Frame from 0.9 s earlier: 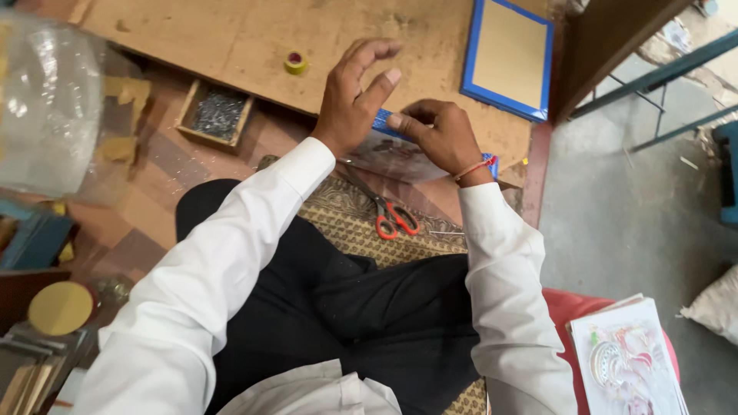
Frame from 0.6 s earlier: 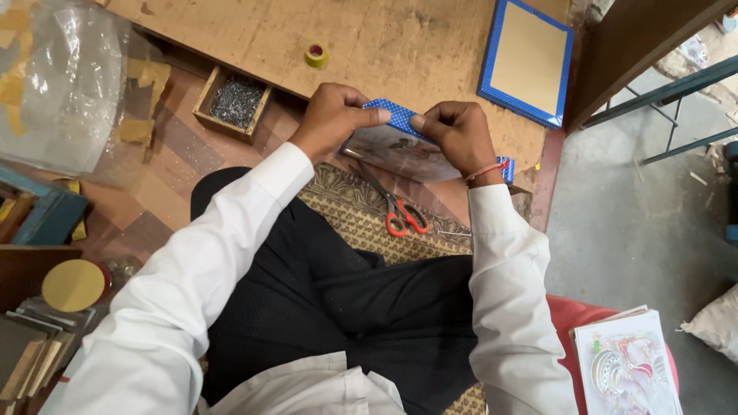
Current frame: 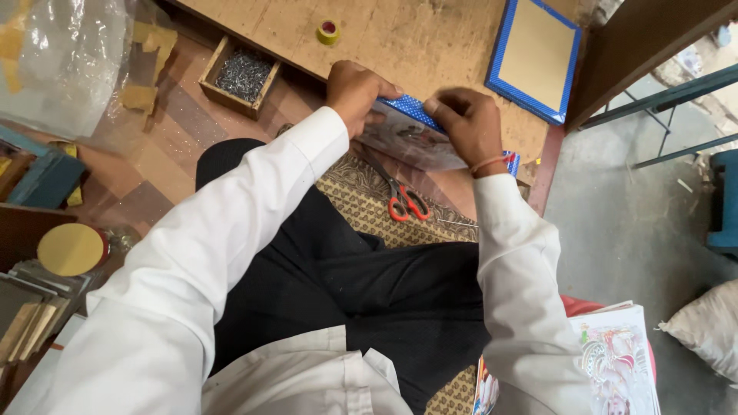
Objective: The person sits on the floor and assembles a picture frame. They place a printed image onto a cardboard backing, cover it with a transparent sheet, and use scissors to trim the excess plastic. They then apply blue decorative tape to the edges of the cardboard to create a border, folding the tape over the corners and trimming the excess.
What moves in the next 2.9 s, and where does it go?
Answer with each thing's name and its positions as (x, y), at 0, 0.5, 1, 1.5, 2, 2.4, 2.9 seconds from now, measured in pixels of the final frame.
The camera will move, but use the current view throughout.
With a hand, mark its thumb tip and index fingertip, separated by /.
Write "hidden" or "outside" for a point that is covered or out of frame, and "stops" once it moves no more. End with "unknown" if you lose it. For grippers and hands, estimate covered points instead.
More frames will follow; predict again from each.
picture frame with printed image and blue tape edging: (417, 136) (408, 129) (425, 144) (444, 153) (437, 150) stops
left hand: (394, 86)/(390, 89) (393, 85)/(389, 88) (407, 113)/(418, 96) (459, 145)/(450, 123) (466, 131)/(450, 118) (468, 124)/(450, 112) (437, 132)/(433, 122)
right hand: (433, 101)/(443, 99) (418, 114)/(413, 104) (427, 128)/(447, 82) (483, 151)/(489, 155) (483, 133)/(488, 135) (469, 153)/(472, 139) (453, 142)/(458, 123)

